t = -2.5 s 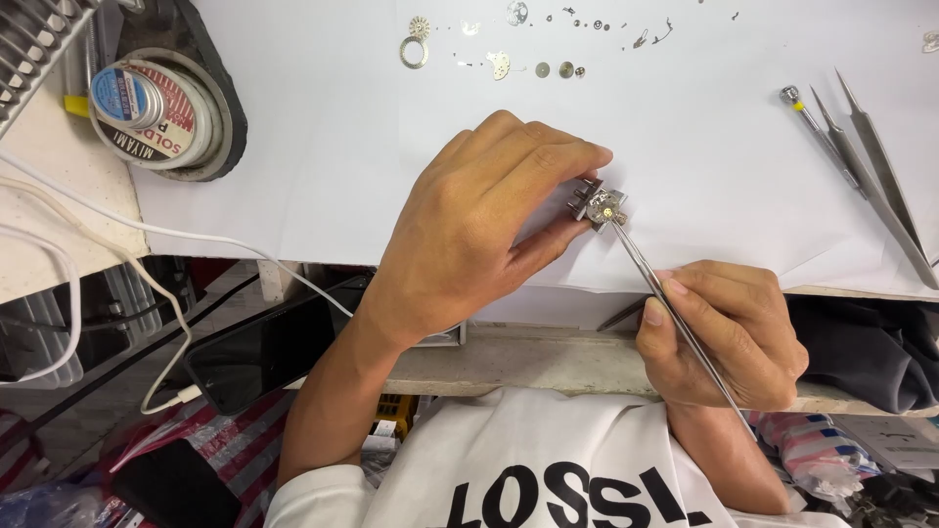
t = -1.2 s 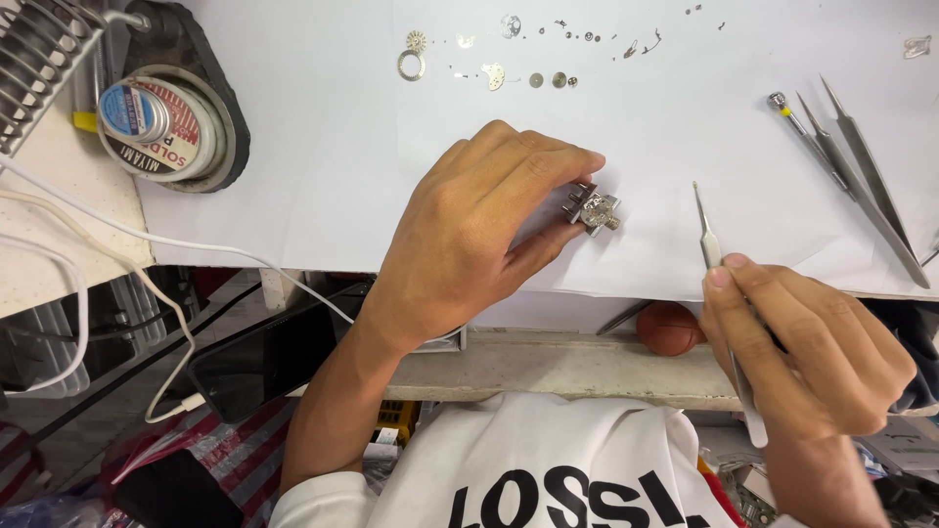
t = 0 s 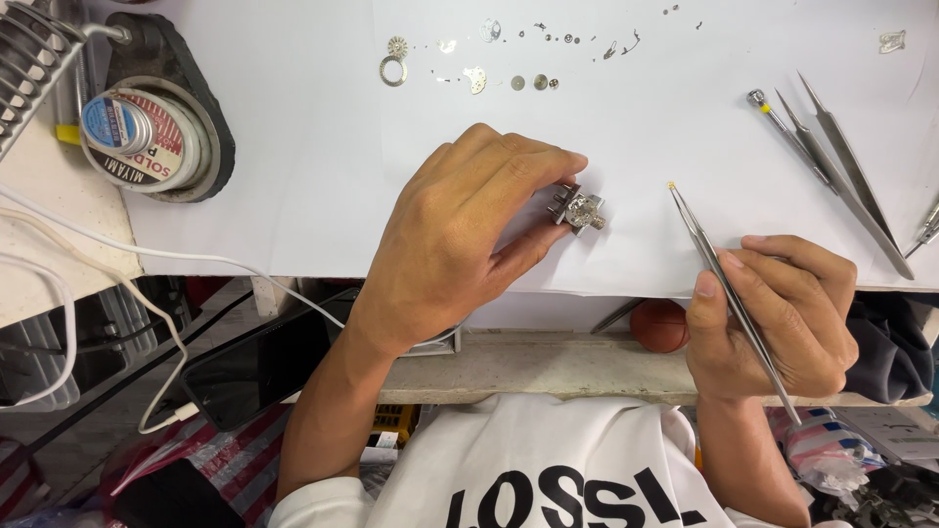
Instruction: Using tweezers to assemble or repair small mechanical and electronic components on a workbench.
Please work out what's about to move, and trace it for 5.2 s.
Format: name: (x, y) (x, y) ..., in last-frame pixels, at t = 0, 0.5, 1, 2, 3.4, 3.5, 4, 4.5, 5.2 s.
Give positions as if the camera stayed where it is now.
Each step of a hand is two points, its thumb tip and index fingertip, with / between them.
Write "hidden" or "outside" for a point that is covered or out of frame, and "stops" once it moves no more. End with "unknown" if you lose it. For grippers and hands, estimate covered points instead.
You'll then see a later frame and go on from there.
steel tweezers: (735, 305) (740, 311) (673, 328) (669, 329) (748, 322) (756, 302) (721, 287) (703, 269) (773, 292)
tiny brass gear wheel: (672, 185) (674, 192) (593, 216) (591, 219) (678, 192) (685, 168) (686, 147) stops
left hand: (572, 206)/(571, 171) (572, 205)/(571, 173) (582, 220)/(569, 191) (581, 220)/(568, 191) (578, 218)/(573, 186) (578, 218)/(568, 185) (581, 214)/(570, 177) (581, 223)/(571, 182) (580, 232)/(573, 200)
right hand: (713, 268)/(722, 266) (716, 277)/(721, 276) (649, 302)/(659, 293) (641, 299)/(653, 292) (718, 286)/(736, 280) (727, 255)/(737, 257) (715, 234)/(707, 250) (667, 199)/(675, 222) (744, 229)/(763, 246)

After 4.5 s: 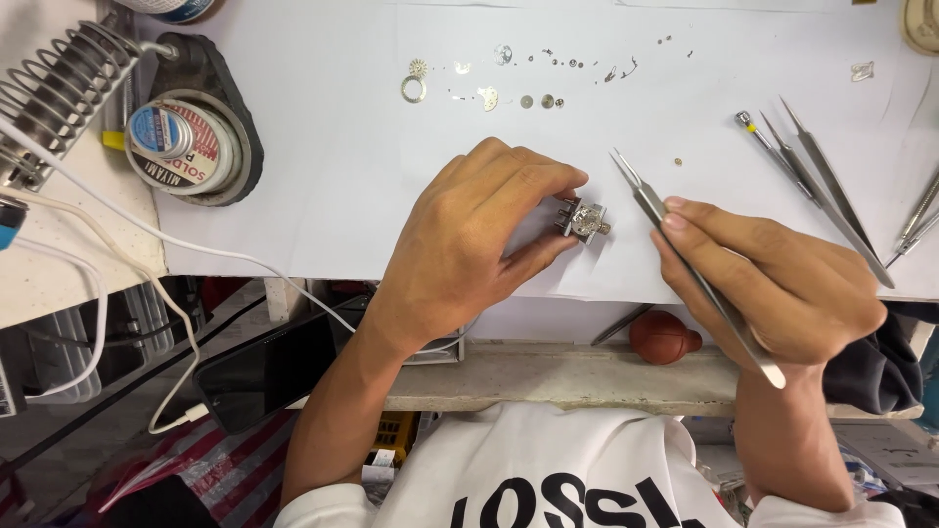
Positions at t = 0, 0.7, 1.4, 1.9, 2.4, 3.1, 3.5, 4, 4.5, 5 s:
steel tweezers: (697, 270) (763, 293) (762, 306) (753, 310) (747, 292) (704, 326) (693, 331) (684, 321) stops
metal holder with watch movement: (584, 220) (587, 226) (592, 241) (595, 237) (591, 226) (586, 224) (589, 216) stops
tiny brass gear wheel: (678, 161) (678, 161) (678, 161) (678, 161) (693, 152) (617, 188) (603, 204) (595, 207) stops
left hand: (585, 226)/(575, 188) (583, 235)/(577, 204) (583, 254)/(583, 224) (584, 247)/(586, 222) (582, 237)/(582, 206) (586, 241)/(571, 208) (580, 235)/(575, 199) (582, 228)/(575, 190) stops
right hand: (663, 206)/(671, 227) (734, 235)/(752, 251) (737, 259)/(751, 272) (729, 264)/(732, 277) (728, 241)/(734, 262) (683, 292)/(675, 293) (670, 359)/(668, 301) (665, 314)/(657, 290) (659, 298)/(653, 288) (659, 298)/(656, 286)

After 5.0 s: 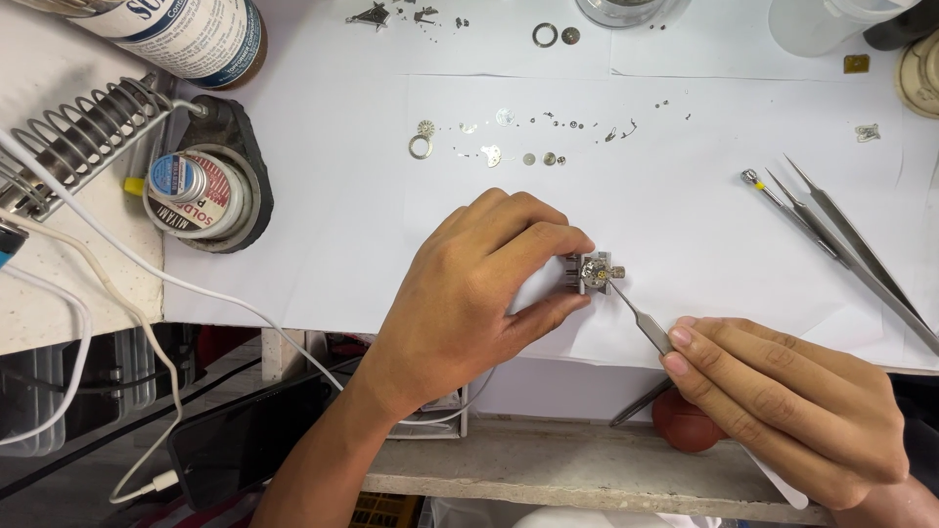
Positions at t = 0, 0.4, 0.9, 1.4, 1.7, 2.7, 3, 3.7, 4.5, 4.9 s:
steel tweezers: (704, 392) (712, 394) (727, 395) (742, 390) (737, 389) (730, 388) (729, 392) (726, 396) (694, 406) (690, 404)
tiny brass gear wheel: (602, 274) (607, 274) (623, 270) (643, 265) (641, 265) (637, 268) (634, 272) (629, 277) (600, 285) (596, 284)
left hand: (590, 287)/(583, 250) (591, 287)/(583, 250) (584, 281)/(589, 235) (563, 282)/(584, 211) (581, 304)/(590, 213) (572, 278)/(590, 223) (575, 279)/(590, 228) (592, 286)/(585, 256) (598, 292)/(583, 259) (596, 289)/(577, 263)
right hand: (678, 371)/(674, 357) (673, 373)/(680, 360) (706, 429)/(696, 362) (748, 493)/(715, 363) (747, 450)/(713, 364) (764, 450)/(710, 369) (748, 432)/(707, 370) (760, 465)/(707, 378) (675, 378)/(673, 381) (668, 369)/(666, 374)

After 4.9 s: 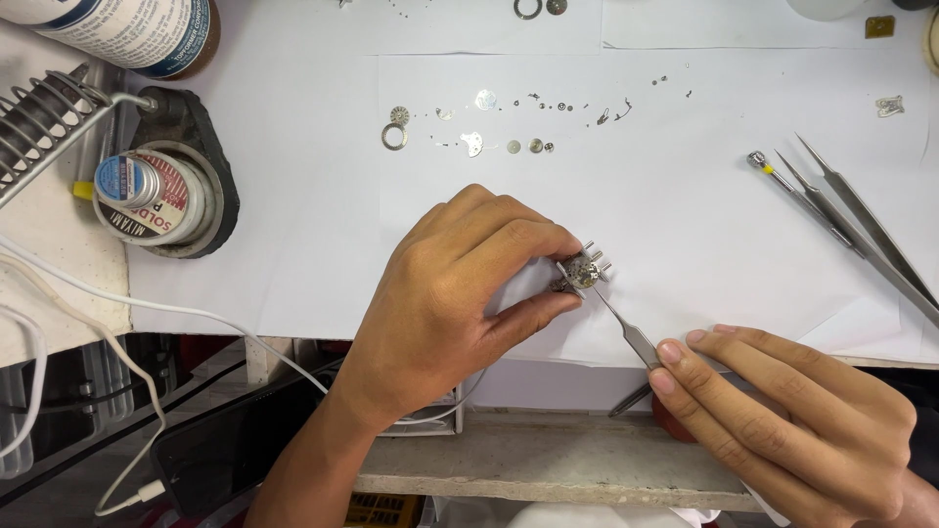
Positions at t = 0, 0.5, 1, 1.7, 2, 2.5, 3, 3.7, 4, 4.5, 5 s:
steel tweezers: (688, 403) (688, 404) (770, 362) (769, 317) (751, 388) (748, 392) stops
right hand: (665, 366)/(662, 372) (665, 365)/(660, 373) (705, 351)/(688, 336) (741, 325)/(738, 298) (688, 344)/(709, 332) (687, 351)/(704, 341) (690, 349)/(709, 340) (692, 355)/(710, 339) (690, 359)/(707, 342) stops

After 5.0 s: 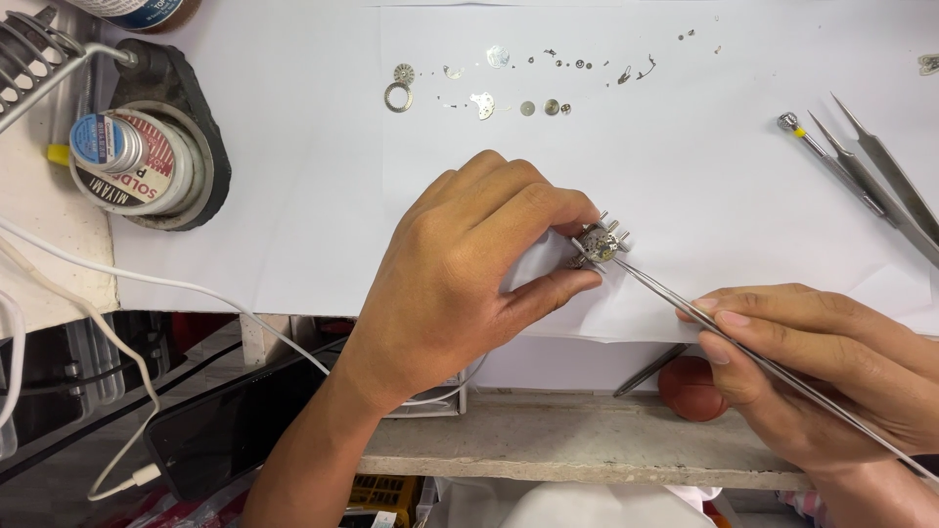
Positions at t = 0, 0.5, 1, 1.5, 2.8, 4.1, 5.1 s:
steel tweezers: (772, 368) (770, 371) (769, 370) (770, 371) (758, 387) (760, 381) (765, 379)
right hand: (710, 337)/(733, 313) (711, 325)/(732, 312) (711, 338)/(730, 312) (707, 339)/(727, 314) (697, 358)/(720, 324) stops

